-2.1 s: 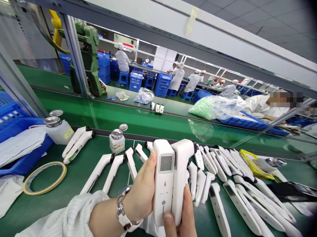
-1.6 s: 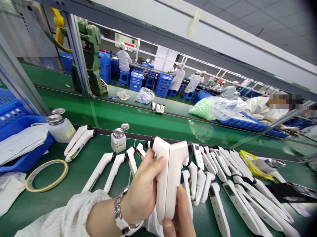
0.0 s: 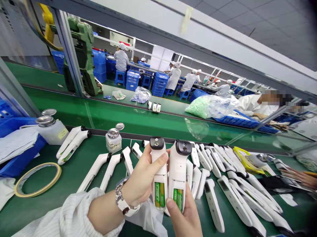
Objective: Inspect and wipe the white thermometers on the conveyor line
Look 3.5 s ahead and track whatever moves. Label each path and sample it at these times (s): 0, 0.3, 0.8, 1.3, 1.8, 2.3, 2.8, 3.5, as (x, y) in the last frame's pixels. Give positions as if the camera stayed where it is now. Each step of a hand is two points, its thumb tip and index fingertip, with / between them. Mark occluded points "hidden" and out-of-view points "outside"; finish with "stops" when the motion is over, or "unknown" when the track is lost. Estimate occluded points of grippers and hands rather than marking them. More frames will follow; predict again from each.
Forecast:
white infrared thermometer: (178, 176) (178, 176) (176, 178) (177, 178) (176, 178) (173, 185) (183, 180) (181, 181)
left hand: (168, 152)/(166, 146) (174, 159)/(175, 151) (175, 162)/(173, 151) (173, 159)/(173, 150) (166, 154)/(170, 148) (166, 152)/(168, 146) (158, 147)/(162, 143) (163, 150)/(166, 151)
right hand: (168, 193)/(170, 172) (169, 190)/(171, 170) (168, 191)/(169, 172) (170, 190)/(169, 172) (182, 185)/(173, 173) (173, 188)/(171, 172) (187, 185)/(182, 169) (178, 190)/(185, 171)

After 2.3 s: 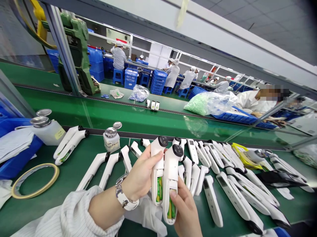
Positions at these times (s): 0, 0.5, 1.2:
white infrared thermometer: (171, 182) (181, 177) (179, 178)
left hand: (163, 150)/(166, 144) (155, 145)/(160, 141) (161, 148)/(163, 149)
right hand: (170, 186)/(169, 170) (185, 182)/(180, 166) (176, 187)/(183, 168)

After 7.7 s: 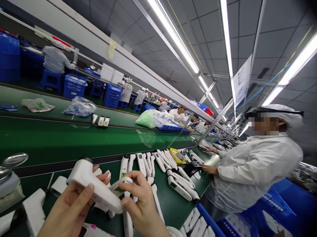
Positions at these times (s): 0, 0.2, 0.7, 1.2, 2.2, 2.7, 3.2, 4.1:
white infrared thermometer: (94, 186) (79, 207) (89, 221) (88, 233) (87, 235) (75, 225) (71, 221) (31, 209)
white infrared thermometer: (118, 189) (111, 195) (115, 205) (119, 214) (116, 213) (85, 226) (81, 223) (51, 207)
left hand: (91, 179)/(92, 170) (93, 179)/(93, 176) (103, 186)/(104, 185) (100, 193)/(110, 192) (97, 194)/(103, 186) (88, 186)/(91, 185) (83, 182)/(86, 183) (39, 169)/(52, 163)
right hand: (118, 198)/(115, 185) (127, 184)/(120, 179) unknown

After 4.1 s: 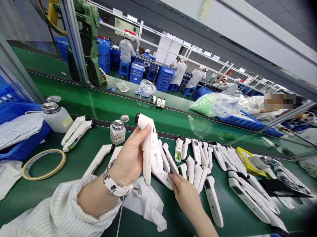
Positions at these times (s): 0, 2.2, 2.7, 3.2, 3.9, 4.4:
white infrared thermometer: (147, 148) (157, 158) (154, 154) (156, 160) (168, 185) (168, 184)
white infrared thermometer: (157, 153) (162, 165) (160, 160) (164, 164) (180, 182) hidden
left hand: (151, 126)/(152, 125) (170, 142)/(166, 139) (161, 134)/(162, 134) (163, 137)/(165, 138) (184, 160)/(180, 164) (188, 167)/(183, 165)

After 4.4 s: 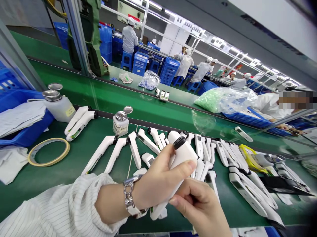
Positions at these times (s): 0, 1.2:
left hand: (196, 160)/(190, 159) (186, 151)/(188, 159)
right hand: (168, 195)/(185, 210) (191, 177)/(185, 168)

